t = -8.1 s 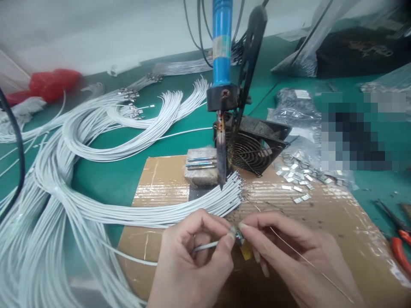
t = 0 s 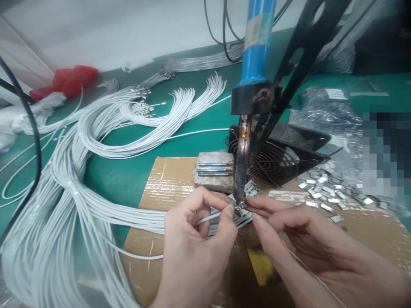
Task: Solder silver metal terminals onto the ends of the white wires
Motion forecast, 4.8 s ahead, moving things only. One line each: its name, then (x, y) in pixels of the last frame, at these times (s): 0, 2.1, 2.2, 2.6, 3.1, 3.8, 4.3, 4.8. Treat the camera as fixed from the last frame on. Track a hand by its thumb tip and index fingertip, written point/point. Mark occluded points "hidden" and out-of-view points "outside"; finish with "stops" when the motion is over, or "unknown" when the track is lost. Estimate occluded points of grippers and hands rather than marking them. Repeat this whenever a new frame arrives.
white wire: (207, 219) (209, 219) (209, 219) (208, 219) (209, 220) (209, 222) (217, 243) (245, 296)
silver metal terminal: (242, 205) (242, 205) (243, 205) (242, 205) (242, 205) (242, 204) (255, 227) (279, 291)
thin solder wire: (307, 268) (304, 267) (304, 267) (304, 270) (305, 270) (305, 270) (358, 269) outside
left hand: (233, 208)/(234, 214) (233, 208)/(233, 215) (233, 208)/(233, 215) (232, 209)/(233, 217) (230, 207)/(231, 218) (230, 209)/(230, 217) (238, 231)/(240, 246) (185, 245)/(195, 243)

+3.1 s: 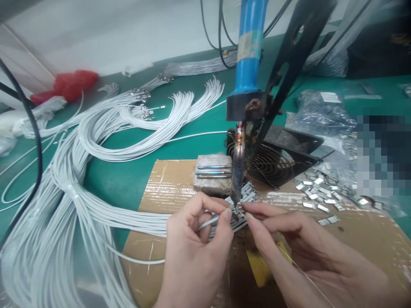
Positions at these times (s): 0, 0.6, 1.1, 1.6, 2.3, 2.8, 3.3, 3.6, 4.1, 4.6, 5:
white wire: (207, 222) (208, 224) (215, 245) (243, 298) stops
silver metal terminal: (240, 207) (240, 206) (254, 229) (277, 292) (277, 292) (277, 292) (277, 292) hidden hidden hidden hidden
thin solder wire: (300, 270) (301, 270) (352, 268) outside outside outside outside outside outside outside outside
white wire: hidden hidden hidden hidden (224, 280) (230, 273) (221, 259) (219, 267) (220, 266) (223, 268) (222, 271)
silver metal terminal: hidden hidden hidden hidden (322, 218) (331, 224) (280, 258) (251, 261) (238, 256) (240, 261) (246, 268)
left hand: (228, 210)/(229, 219) (229, 211)/(228, 219) (236, 232)/(239, 248) (184, 248)/(195, 245) (180, 271)/(189, 272) (247, 274)/(239, 287) (234, 250)/(235, 269) (236, 250)/(234, 272) (240, 253)/(228, 275) (248, 257)/(230, 277) (252, 264)/(227, 275)

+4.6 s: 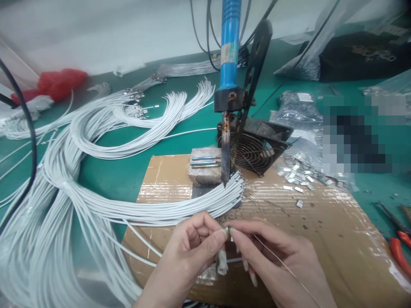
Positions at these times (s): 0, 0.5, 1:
thin solder wire: (281, 262) (285, 261) (289, 272)
silver metal terminal: (230, 233) (234, 238) (236, 240)
left hand: (235, 224)/(222, 245) (238, 228)/(219, 244) (230, 234)/(220, 254)
right hand: (228, 228)/(224, 228) (230, 229)/(226, 231) (240, 243)/(229, 241)

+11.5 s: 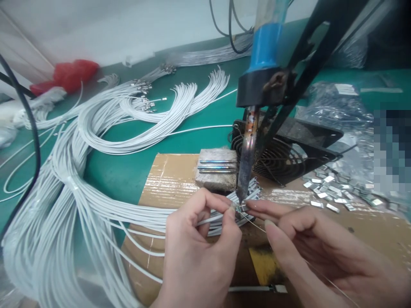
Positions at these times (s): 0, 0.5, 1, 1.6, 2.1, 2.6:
left hand: (233, 213)/(232, 220) (235, 206)/(232, 213) stops

